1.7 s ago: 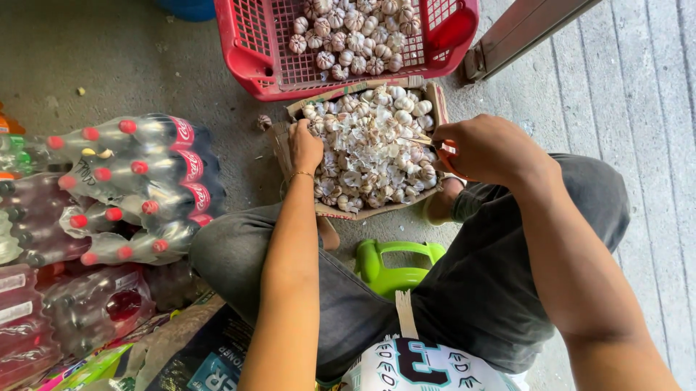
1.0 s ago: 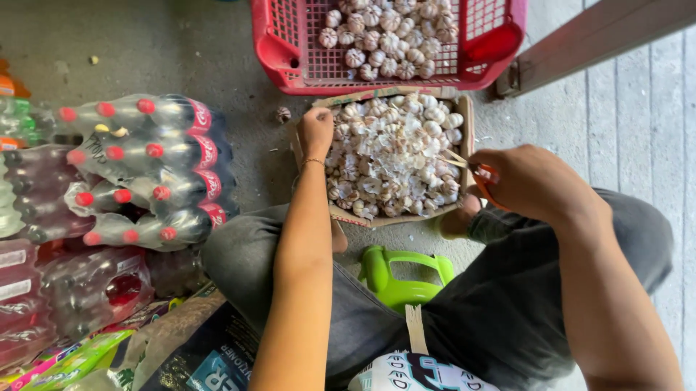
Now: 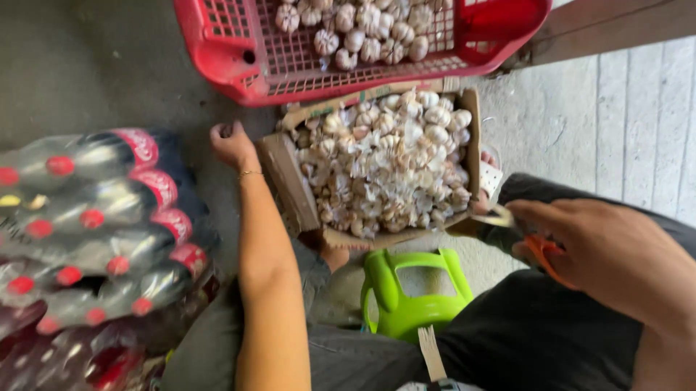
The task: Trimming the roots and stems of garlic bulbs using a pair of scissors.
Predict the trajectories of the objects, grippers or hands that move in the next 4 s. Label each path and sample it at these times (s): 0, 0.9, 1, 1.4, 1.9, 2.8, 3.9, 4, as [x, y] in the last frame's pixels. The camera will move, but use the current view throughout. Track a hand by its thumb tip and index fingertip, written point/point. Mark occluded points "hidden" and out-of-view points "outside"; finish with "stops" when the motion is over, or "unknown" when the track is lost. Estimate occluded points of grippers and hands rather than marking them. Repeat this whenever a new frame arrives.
orange-handled scissors: [524, 231] [557, 198] [568, 181] [551, 198] [533, 203] [483, 186] [433, 213] [433, 216]
purple-streaked garlic bulb: [226, 130] [399, 170] [425, 150] hidden hidden hidden hidden hidden
white garlic bulb: hidden hidden hidden hidden [441, 126] [400, 175] [382, 203] [380, 203]
left hand: [249, 129]/[239, 129] [397, 160]/[389, 150] [422, 142]/[416, 125] [435, 114]/[436, 114] [436, 136]/[440, 117] [414, 191]/[416, 158] [401, 216]/[387, 190] [398, 215]/[389, 185]
right hand: [532, 251]/[517, 209] [541, 223]/[543, 191] [554, 203]/[563, 170] [528, 215]/[541, 178] [516, 228]/[526, 191] [473, 211]/[478, 180] [436, 225]/[433, 212] [435, 229]/[430, 213]

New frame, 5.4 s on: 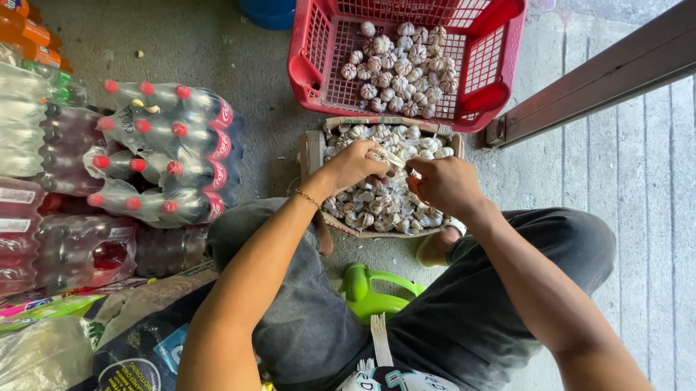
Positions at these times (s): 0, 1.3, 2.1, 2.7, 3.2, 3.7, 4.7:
orange-handled scissors: [409, 171] [428, 169] [427, 154] [417, 153] [443, 134] [413, 156] [423, 156]
white garlic bulb: [377, 156] [381, 159] [400, 120] [399, 139] [400, 145] [401, 153] [404, 131]
left hand: [387, 169]/[385, 165] [393, 163]/[387, 160] [399, 106]/[411, 98] [390, 120]/[401, 115] [405, 142]/[413, 135] [404, 142]/[416, 150] [402, 132]/[397, 126]
right hand: [410, 177]/[407, 165] [424, 177]/[424, 172] [411, 167]/[417, 151] [404, 158]/[406, 147] [424, 136]/[434, 118] [407, 168]/[418, 138] [410, 167]/[426, 140]

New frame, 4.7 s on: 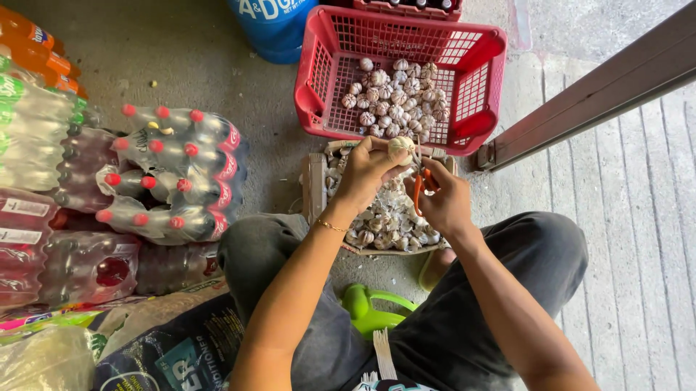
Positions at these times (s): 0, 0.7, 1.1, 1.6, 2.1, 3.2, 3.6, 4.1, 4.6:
orange-handled scissors: [419, 174] [405, 180] [405, 192] [401, 200] [402, 200] [407, 192] [402, 194] [405, 196] [396, 196]
white garlic bulb: [400, 150] [384, 159] [380, 162] [382, 183] [380, 179] [385, 168] [381, 166] stops
left hand: [398, 150]/[394, 146] [381, 136]/[392, 154] [374, 140]/[391, 163] [378, 168]/[387, 172] [383, 159]/[388, 169] [370, 139]/[387, 147] [365, 140]/[378, 150] stops
right hand: [406, 183]/[421, 159] [404, 183]/[407, 168] [396, 197]/[394, 187] [402, 204]/[396, 197] [391, 208]/[390, 209] [398, 196]/[407, 178] [395, 198]/[401, 184] [392, 198]/[395, 188] [387, 203]/[395, 186]

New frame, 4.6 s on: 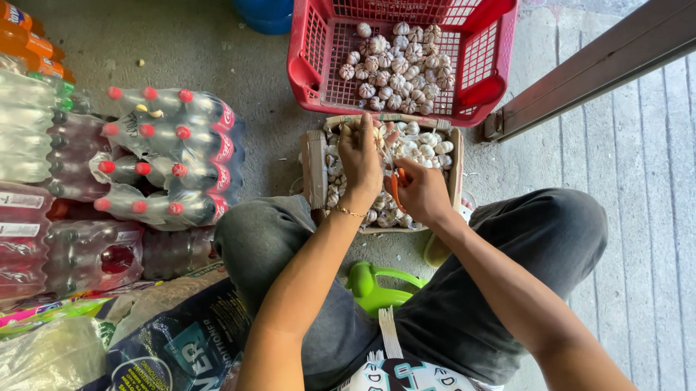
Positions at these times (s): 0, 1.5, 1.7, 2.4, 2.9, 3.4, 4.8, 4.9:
orange-handled scissors: [395, 174] [431, 146] [428, 146] [423, 153] [414, 166] [414, 166] [434, 148] [428, 153]
white garlic bulb: [375, 138] [389, 146] [391, 147] [394, 153] [381, 139] stops
left hand: [363, 117]/[370, 125] [382, 124]/[390, 131] [392, 130]/[394, 138] [396, 137]/[402, 141] [394, 150]/[395, 121] [389, 144]/[390, 120] [383, 129]/[392, 136] [374, 124]/[386, 133]
right hand: [385, 182]/[393, 163] [410, 153]/[422, 138] [409, 153]/[418, 139] [411, 165]/[423, 147] [406, 166]/[412, 145] [401, 176]/[395, 172] [423, 157]/[435, 143] [413, 163]/[427, 146]

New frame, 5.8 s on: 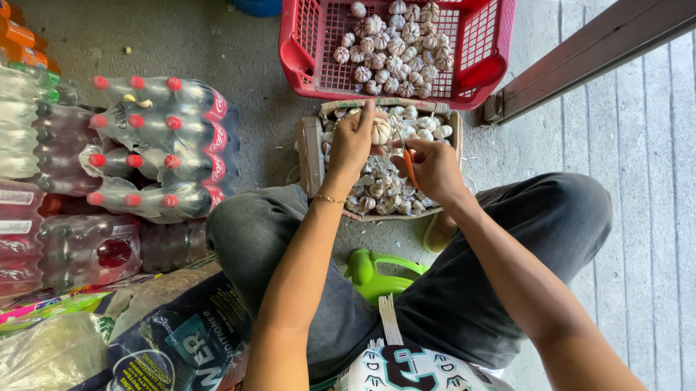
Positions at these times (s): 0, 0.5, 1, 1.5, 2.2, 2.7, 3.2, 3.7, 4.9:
orange-handled scissors: [407, 155] [412, 153] [417, 154] [412, 155] [412, 155] [407, 154] [423, 138] [433, 132] [429, 135]
white garlic bulb: [380, 131] [387, 123] [385, 129] [382, 137] [380, 128] [360, 146] [374, 158] [379, 168] [373, 142]
left hand: [370, 104]/[388, 118] [400, 136]/[391, 107] [400, 139]/[396, 115] [393, 132]/[395, 129] [395, 150]/[393, 127] [389, 150]/[380, 129] [402, 159]/[407, 118] [416, 166]/[417, 131] [402, 126]/[398, 124]
right hand: [393, 161]/[395, 146] [409, 153]/[413, 132] [409, 152]/[411, 130] [414, 152]/[406, 142] [405, 155]/[408, 140] [404, 161]/[404, 147] [407, 151]/[405, 129] [414, 143]/[416, 130] [411, 140]/[415, 125]

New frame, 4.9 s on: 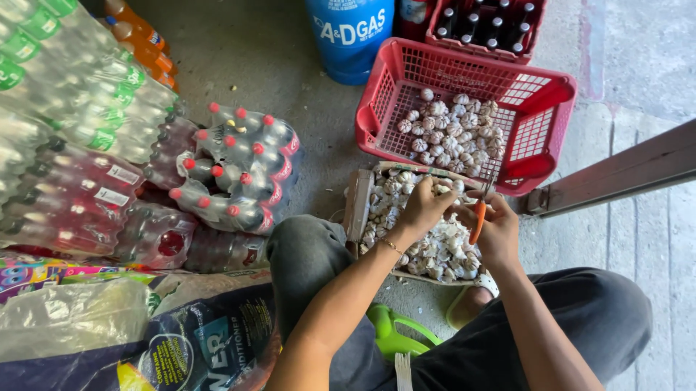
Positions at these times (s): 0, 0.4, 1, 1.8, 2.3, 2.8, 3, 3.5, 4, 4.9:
orange-handled scissors: [481, 206] [475, 213] [460, 211] [469, 214] [474, 210] [480, 205] [475, 205] [482, 205] stops
white garlic bulb: [444, 192] [450, 198] [462, 207] [505, 214] [452, 221] [422, 140] stops
left hand: [457, 193]/[453, 191] [447, 183]/[450, 195] [442, 195]/[449, 215] [463, 208]/[470, 214] [430, 207]/[430, 224] [418, 158]/[427, 158] [404, 188]/[406, 193] [396, 224]/[395, 224] [443, 241]/[445, 205] [397, 235]/[401, 219]
right hand: [463, 206]/[469, 195] [460, 211]/[467, 196] [455, 218]/[468, 192] [459, 213]/[470, 211] [464, 209]/[476, 206] [467, 208]/[480, 201] [463, 208]/[475, 202] [467, 205]/[478, 199] [467, 208]/[481, 201] [471, 209]/[484, 204]

